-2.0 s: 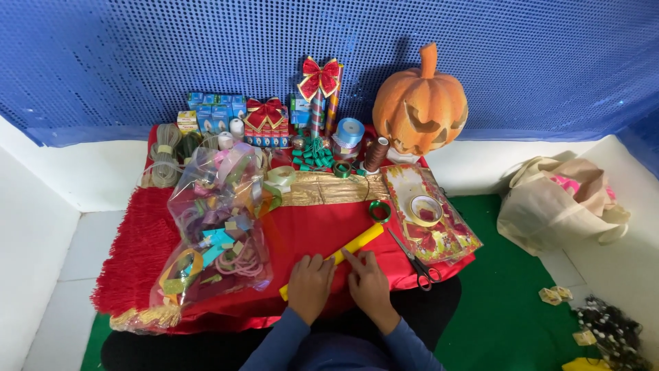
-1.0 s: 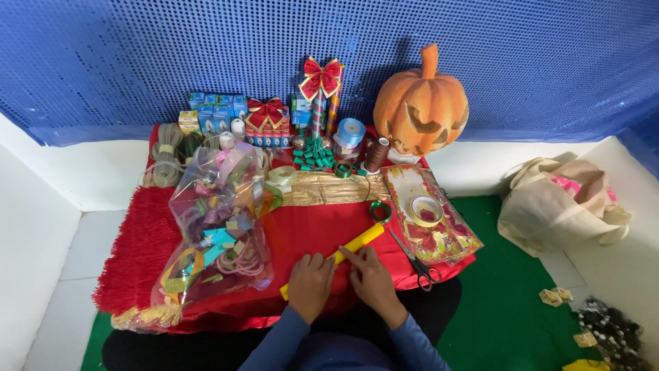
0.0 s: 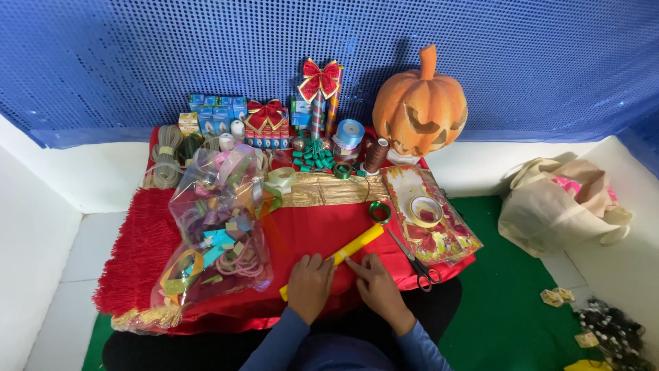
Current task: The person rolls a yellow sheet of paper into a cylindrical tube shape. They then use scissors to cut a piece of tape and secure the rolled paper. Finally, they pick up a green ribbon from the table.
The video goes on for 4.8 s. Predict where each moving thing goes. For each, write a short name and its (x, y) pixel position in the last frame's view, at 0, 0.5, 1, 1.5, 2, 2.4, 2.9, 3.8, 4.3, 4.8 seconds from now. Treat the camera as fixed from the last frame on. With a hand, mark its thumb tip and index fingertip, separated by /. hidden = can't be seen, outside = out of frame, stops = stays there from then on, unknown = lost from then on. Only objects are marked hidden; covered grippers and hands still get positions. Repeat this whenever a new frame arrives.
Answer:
right hand: (360, 277)/(346, 256) (358, 277)/(346, 262) (357, 274)/(346, 250) (360, 275)/(347, 253) (359, 276)/(346, 262) (359, 275)/(347, 256) (358, 277)/(343, 264) (356, 274)/(346, 251) (354, 273)/(348, 242) (355, 273)/(349, 249)

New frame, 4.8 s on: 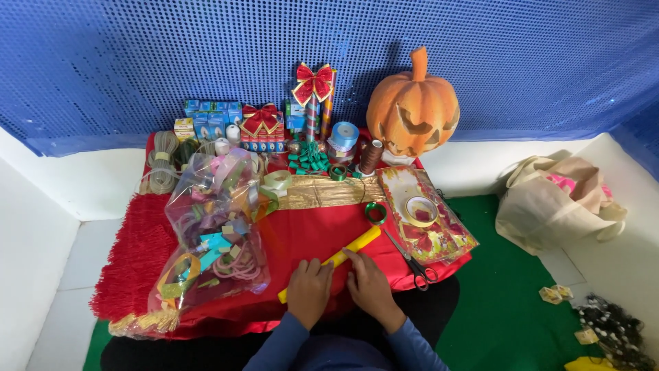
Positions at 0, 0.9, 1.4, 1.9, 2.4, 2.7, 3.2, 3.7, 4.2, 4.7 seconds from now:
rolled yellow paper tube: (331, 264) (330, 263) (326, 273) (339, 290) (351, 305) (343, 313) (324, 331) (321, 327) (288, 282) (274, 268)
left hand: (332, 269)/(329, 264) (331, 273)/(325, 262) (324, 284)/(323, 264) (327, 309)/(326, 289) (355, 321)/(348, 294) (349, 324)/(341, 315) (336, 335)/(321, 323) (333, 329)/(317, 318) (292, 273)/(300, 284) (238, 248)/(268, 255)
right hand: (352, 274)/(346, 250) (351, 275)/(345, 255) (367, 264)/(362, 253) (352, 273)/(361, 255) (348, 313)/(345, 293) (345, 323)/(362, 280) (343, 343)/(361, 327) (340, 331)/(351, 325) (367, 297)/(370, 279) (331, 318)/(336, 280)

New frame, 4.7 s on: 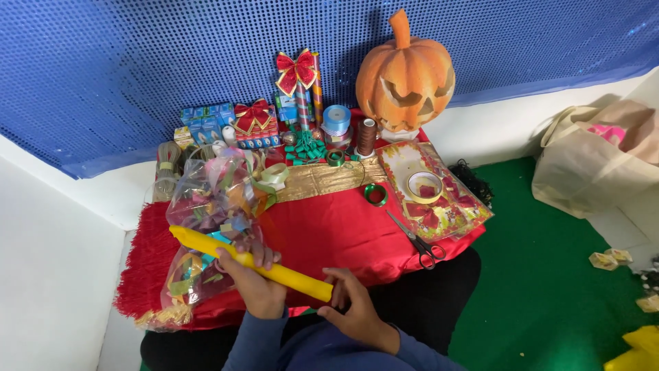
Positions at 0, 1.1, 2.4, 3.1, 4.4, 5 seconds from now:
rolled yellow paper tube: (255, 265) (289, 267) (325, 297) (318, 300) (323, 307) (311, 305)
left hand: (217, 249)/(247, 253) (274, 259)/(288, 254) (331, 306)/(323, 306) (331, 310)/(314, 298) (335, 315)/(315, 305) (323, 309)/(309, 289)
right hand: (317, 309)/(323, 270) (350, 272)/(348, 266) (350, 292)/(364, 280) (335, 298)/(337, 290) (336, 305)/(342, 296) (323, 313)/(323, 297)

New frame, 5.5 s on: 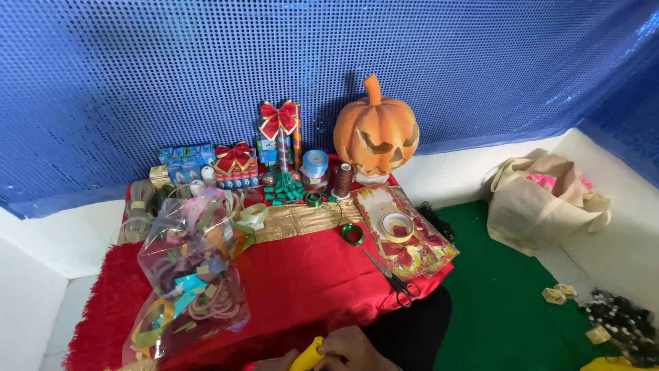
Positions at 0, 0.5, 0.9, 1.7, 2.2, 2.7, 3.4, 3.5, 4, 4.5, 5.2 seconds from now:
rolled yellow paper tube: (303, 362) (304, 355) (307, 351) (307, 350) (304, 367) outside (312, 364) (312, 363) (314, 365) (310, 370) (290, 370)
right hand: (315, 361)/(317, 361) (320, 347)/(320, 339) (324, 340)/(328, 332) (344, 322)/(336, 312) (336, 345)/(330, 320) (343, 366)/(328, 354) (340, 352)/(338, 323) (340, 349)/(347, 334) (336, 359)/(336, 341) (332, 360)/(329, 356) (325, 355)/(330, 345)

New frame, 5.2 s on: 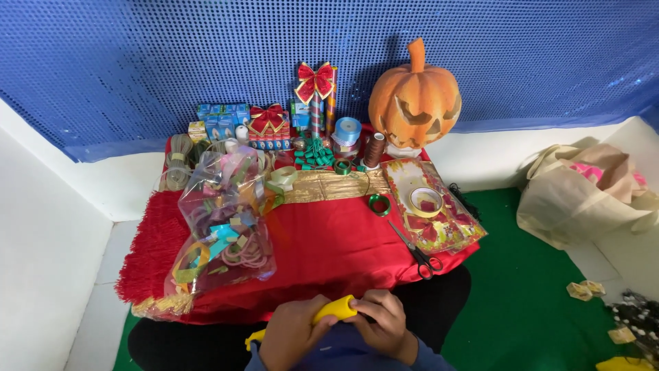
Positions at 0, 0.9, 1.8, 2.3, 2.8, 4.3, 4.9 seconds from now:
rolled yellow paper tube: (314, 321) (232, 281) (341, 287) (337, 288) (326, 293) (321, 302) (323, 302)
left hand: (339, 318)/(327, 311) (155, 285)/(202, 267) (285, 319)/(303, 316) (346, 296)/(347, 287) (336, 299)/(332, 286) (333, 309)/(325, 298) (335, 311)/(329, 298)
right hand: (347, 311)/(353, 302) (353, 300)/(356, 261) (355, 286)/(359, 273) (353, 288)/(357, 260) (343, 291)/(344, 280) (333, 302)/(334, 292) (337, 304)/(345, 294)

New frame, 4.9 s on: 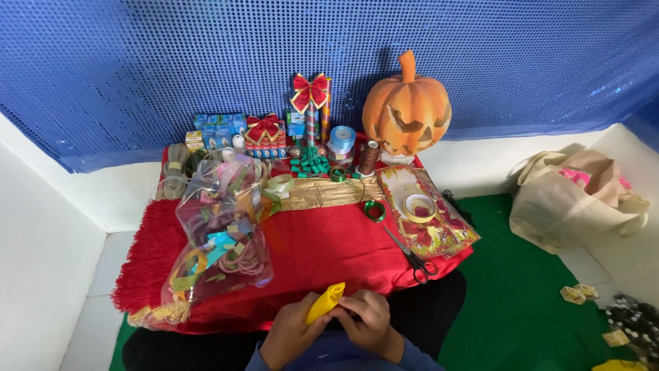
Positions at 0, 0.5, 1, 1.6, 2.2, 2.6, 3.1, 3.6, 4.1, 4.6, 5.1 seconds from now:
rolled yellow paper tube: (318, 308) (319, 315) (327, 318) (318, 325) (314, 325) (314, 299) (326, 281) (324, 282) stops
left hand: (330, 317)/(325, 304) (331, 323)/(332, 316) (341, 325)/(339, 321) (342, 330)/(330, 314) (346, 337)/(332, 313) (340, 310)/(331, 292) (352, 290)/(336, 281) (352, 296)/(336, 281) (349, 287)/(335, 273) (349, 292)/(336, 275) (351, 297)/(335, 282)
right hand: (333, 309)/(340, 299) (336, 313)/(336, 303) (345, 317)/(356, 309) (353, 308)/(352, 296) (368, 304)/(351, 304) (351, 306)/(334, 295) (347, 287)/(330, 278) (345, 289)/(334, 286) (352, 280)/(332, 276) (351, 286)/(333, 280) (346, 293)/(335, 291)

